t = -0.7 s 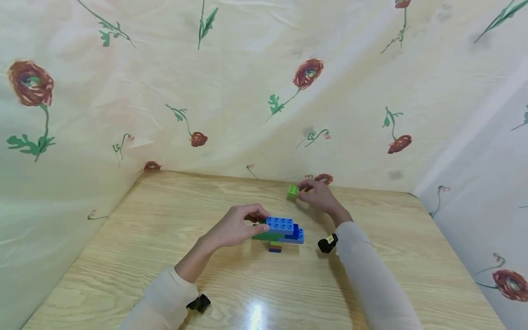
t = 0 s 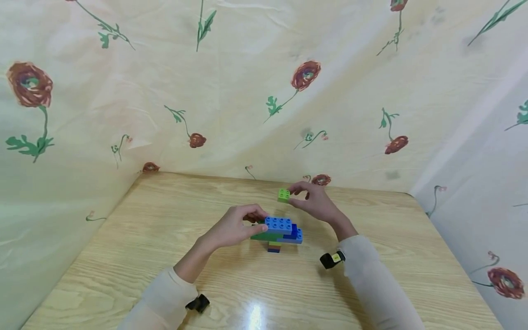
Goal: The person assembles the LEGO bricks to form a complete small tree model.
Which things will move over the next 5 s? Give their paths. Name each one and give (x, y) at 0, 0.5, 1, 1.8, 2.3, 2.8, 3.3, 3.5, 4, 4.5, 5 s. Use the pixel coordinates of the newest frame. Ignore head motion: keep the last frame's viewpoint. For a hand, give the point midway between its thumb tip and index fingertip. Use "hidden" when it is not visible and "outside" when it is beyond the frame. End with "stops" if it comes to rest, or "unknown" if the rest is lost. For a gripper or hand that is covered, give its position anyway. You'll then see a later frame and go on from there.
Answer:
small lime green LEGO brick: (284, 195) (284, 202) (280, 214) (280, 219) (280, 219) (278, 221) (279, 222) (278, 222) (278, 215) (279, 207) (279, 202)
left hand: (277, 224) (277, 224) (277, 225) (282, 218) (285, 220) (284, 222) (284, 223) (284, 223) (284, 216) (282, 210) (281, 205)
right hand: (297, 196) (297, 203) (294, 216) (293, 221) (292, 222) (292, 224) (291, 225) (291, 225) (292, 219) (293, 211) (293, 205)

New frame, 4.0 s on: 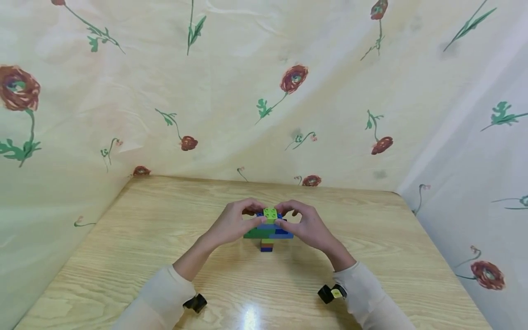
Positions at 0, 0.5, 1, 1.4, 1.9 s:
small lime green LEGO brick: (270, 214) (270, 207) (270, 202) (271, 204) hidden
right hand: (284, 217) (284, 210) stops

